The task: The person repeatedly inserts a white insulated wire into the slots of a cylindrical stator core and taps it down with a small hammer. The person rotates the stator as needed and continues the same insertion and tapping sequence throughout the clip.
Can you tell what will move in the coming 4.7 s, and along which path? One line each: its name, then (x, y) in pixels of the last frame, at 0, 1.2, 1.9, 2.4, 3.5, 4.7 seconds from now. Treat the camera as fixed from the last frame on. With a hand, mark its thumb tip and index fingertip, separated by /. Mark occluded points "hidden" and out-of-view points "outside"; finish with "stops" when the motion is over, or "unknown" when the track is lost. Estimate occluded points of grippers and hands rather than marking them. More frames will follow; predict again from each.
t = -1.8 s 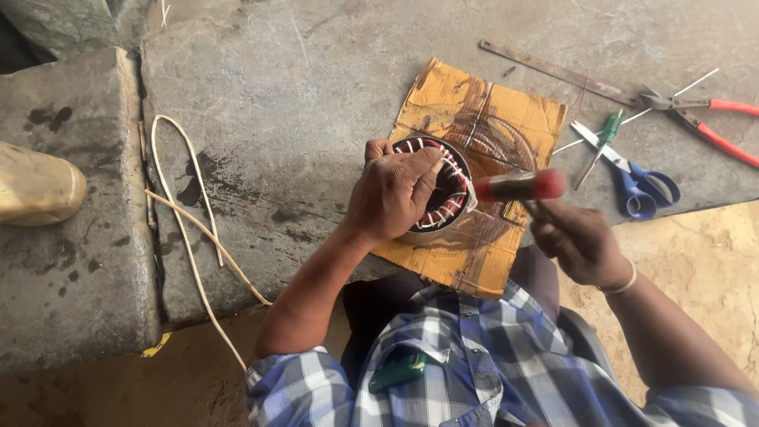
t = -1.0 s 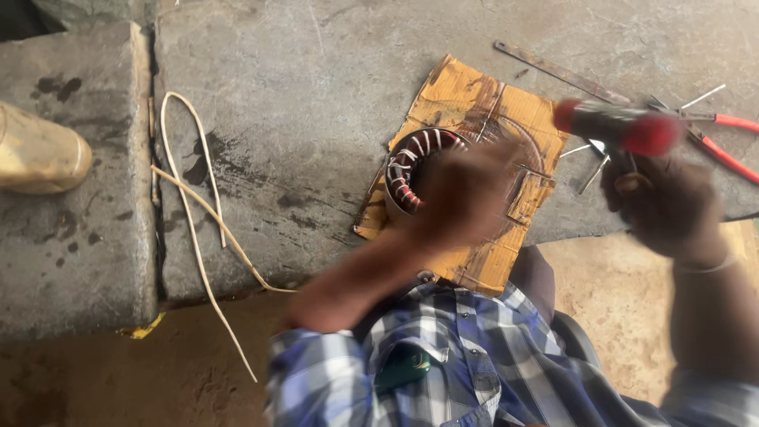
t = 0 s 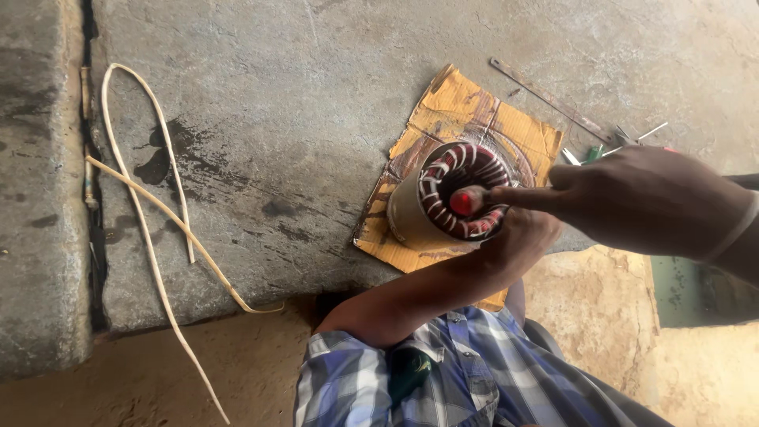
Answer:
cylindrical stator with copper windings: (451, 196) (463, 195) (513, 202) (509, 204) (510, 201) (515, 218)
small red-tipped hammer: (500, 196) (566, 182) (616, 183) stops
white binding wire: hidden (510, 198) (550, 227) (538, 227) (561, 237) (566, 203)
left hand: (534, 217)/(529, 213) (545, 209)/(541, 202) (528, 192)/(527, 185) (529, 177)/(526, 173) (527, 210)/(520, 207) (600, 147)/(598, 120)
right hand: (571, 208)/(500, 193) (589, 206)/(577, 188) (593, 147)/(539, 114) (574, 176)/(526, 156) (570, 219)/(575, 230) (578, 217)/(579, 194)

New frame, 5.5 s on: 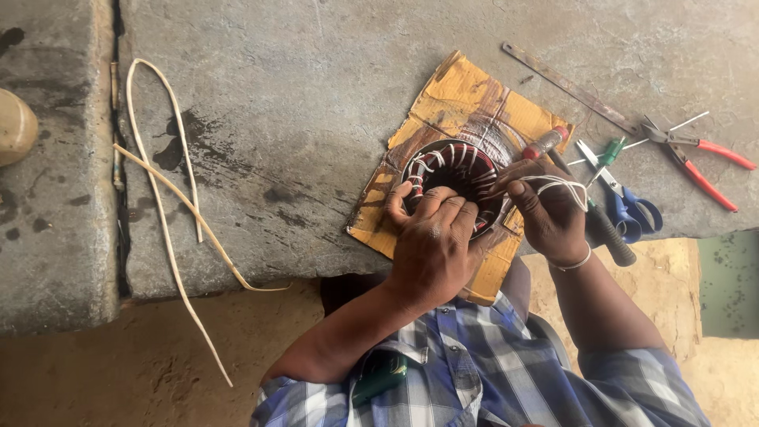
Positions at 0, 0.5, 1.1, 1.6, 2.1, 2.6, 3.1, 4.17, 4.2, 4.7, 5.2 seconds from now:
cylindrical stator with copper windings: (451, 185) (457, 193) (466, 189) (475, 192) (469, 191) (477, 202) (458, 199) (471, 211) (470, 213) (466, 209) (462, 208)
white binding wire: (557, 185) (553, 208) (477, 146) (483, 150) (436, 142) (479, 151) (494, 133) (493, 137) (490, 134) (488, 146) (485, 149)
left hand: (503, 235)/(471, 210) (507, 202)/(499, 198) (432, 169)/(437, 161) (443, 144)/(453, 152) (426, 146)/(433, 153) (446, 143)/(452, 151) (526, 76)/(512, 78) (466, 161)/(464, 166) (468, 159)/(467, 165) (467, 149)/(469, 161) (448, 154)/(459, 149)
right hand: (513, 186)/(503, 182) (524, 190)/(541, 164) (545, 111)/(469, 89) (529, 176)/(525, 139) (455, 168)/(443, 144) (486, 144)/(460, 85) (484, 165)/(497, 151) (496, 176)/(501, 165) (495, 177)/(502, 164) (492, 173)/(491, 159) (493, 172)/(495, 163)

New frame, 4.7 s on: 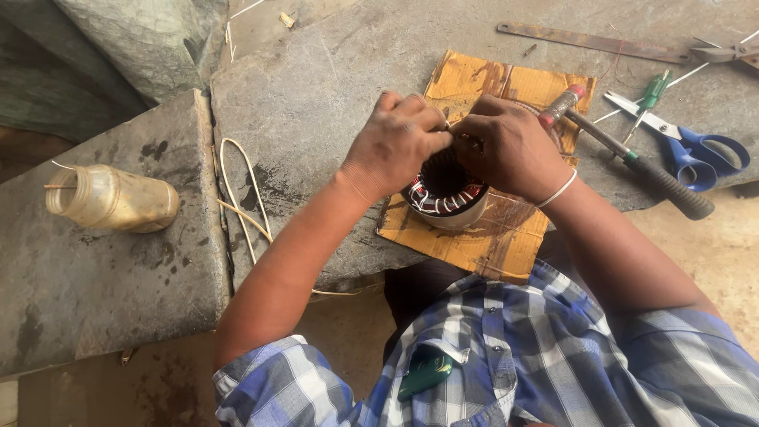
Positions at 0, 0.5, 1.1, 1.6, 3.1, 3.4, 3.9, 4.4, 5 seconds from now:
cylindrical stator with copper windings: (447, 186) (449, 187) (457, 195) (450, 192) (451, 199) (449, 183) (439, 174) (431, 191) (416, 189)
small red-tipped hammer: (605, 139) (605, 139) (605, 139) (605, 139) (605, 139) (591, 122) (569, 97) (491, 167) (520, 150)
white binding wire: (451, 126) (454, 129) (460, 138) (457, 135) (414, 120) (422, 124) (432, 153) (416, 158) (420, 163)
stained yellow cardboard sheet: (486, 168) (486, 168) (486, 168) (486, 168) (486, 168) (486, 168) (486, 168) (499, 199) (491, 219)
left hand: (434, 133)/(441, 143) (424, 142)/(439, 135) (425, 177)/(440, 165) (433, 146)/(423, 157) (448, 154)/(443, 158) (444, 158)/(445, 154) (439, 179)/(442, 176) (399, 171)/(416, 170) (391, 175)/(402, 173)
right hand: (460, 148)/(457, 136) (461, 147)/(463, 139) (458, 145)/(456, 135) (458, 144)/(465, 136) (406, 108)/(389, 86) (450, 119)/(437, 41) (561, 104)/(575, 102) (466, 149)/(455, 128) (523, 172)/(530, 165)

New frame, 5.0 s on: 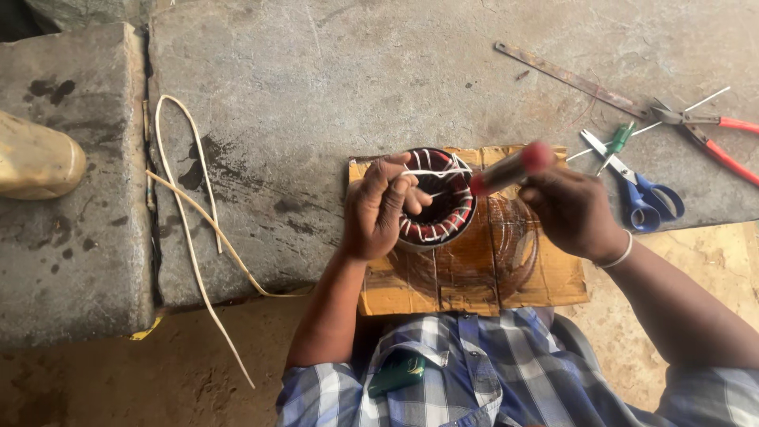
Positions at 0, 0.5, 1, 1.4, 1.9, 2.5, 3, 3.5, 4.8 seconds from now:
small red-tipped hammer: (527, 174) (518, 187) (547, 176) (520, 187) (530, 151) (451, 187) (429, 199) (501, 158) (551, 150)
white binding wire: (436, 172) (435, 171) (434, 170) (432, 171) (468, 183) (477, 184) (479, 187) (481, 192) (437, 214)
left hand: (404, 180)/(412, 179) (403, 176)/(407, 173) (401, 177)/(407, 175) (399, 177)/(407, 176) (539, 194)/(541, 180) (529, 210)/(524, 195) (530, 201)/(527, 192) (522, 198)/(517, 184) (372, 179)/(385, 181)
right hand: (526, 196)/(530, 190) (518, 196)/(511, 185) (538, 178)/(531, 169) (509, 183)/(511, 167) (559, 158)/(552, 164) (482, 176)/(423, 187) (470, 188)/(410, 193) (521, 167)/(496, 172) (454, 128)/(398, 149)

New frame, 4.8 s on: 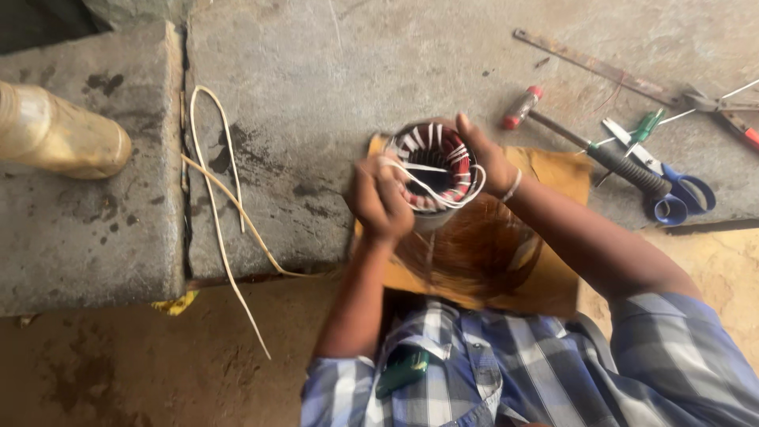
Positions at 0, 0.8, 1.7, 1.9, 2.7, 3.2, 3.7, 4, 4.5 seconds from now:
cylindrical stator with copper windings: (431, 173) (464, 160) (465, 167) (461, 165) (457, 170) (459, 172) (460, 174) stops
small red-tipped hammer: (562, 132) (562, 132) (562, 132) (562, 132) (562, 132) (562, 132) (562, 132) (561, 130) (577, 196)
white binding wire: (441, 193) (466, 200) (485, 235) (484, 224) (456, 149) (490, 158) (519, 165) (490, 152) (491, 147)
left hand: (378, 158)/(391, 160) (468, 171)/(484, 175) (472, 189)/(470, 186) (482, 198)/(487, 181) (470, 89)/(461, 58) (580, 133)/(656, 106) (472, 176)/(481, 162) (468, 180)/(473, 120) (465, 165)/(482, 113)
right hand: (463, 110)/(409, 131) (519, 177)/(510, 158) (499, 216)/(491, 220) (501, 219)/(494, 220) (497, 230)/(484, 212) (487, 190)/(485, 158) (537, 167)/(547, 122) (546, 150)/(563, 113) (565, 190)/(571, 190)

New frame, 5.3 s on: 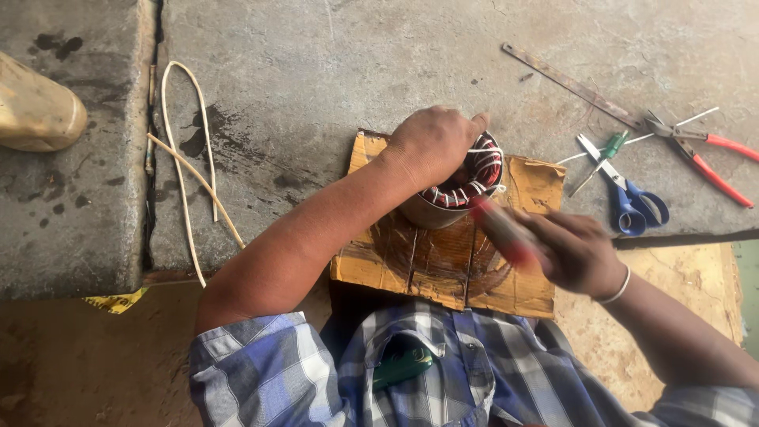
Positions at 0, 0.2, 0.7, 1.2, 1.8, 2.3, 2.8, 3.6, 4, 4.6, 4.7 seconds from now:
cylindrical stator with copper windings: (457, 178) (454, 179) (452, 178) (452, 177) (448, 176) (450, 177) (447, 172) stops
small red-tipped hammer: (522, 238) (538, 231) (519, 210) (512, 212) (504, 204) (560, 197) (534, 154) (466, 155) (466, 130) (471, 145) (463, 145)
white binding wire: (484, 151) (484, 151) (482, 149) (480, 148) (479, 146) (478, 141) (482, 198) stops
left hand: (461, 139)/(485, 109) (457, 140)/(482, 113) (456, 137)/(479, 114) (454, 137)/(481, 111) (455, 134)/(476, 115) (468, 163)/(481, 112) (501, 232)/(507, 208) (498, 220)/(502, 211) (492, 222)/(496, 207) (499, 224)/(499, 207) (502, 227)/(503, 208)
right hand: (517, 239)/(516, 206) (532, 232)/(523, 200) (531, 224)/(517, 198) (524, 231)/(517, 210) (522, 228)/(510, 198) (558, 211)/(555, 216) (562, 189)/(538, 168) (521, 194)/(477, 160) (534, 169)/(487, 139) (532, 182)/(501, 152) (512, 189)/(469, 150)

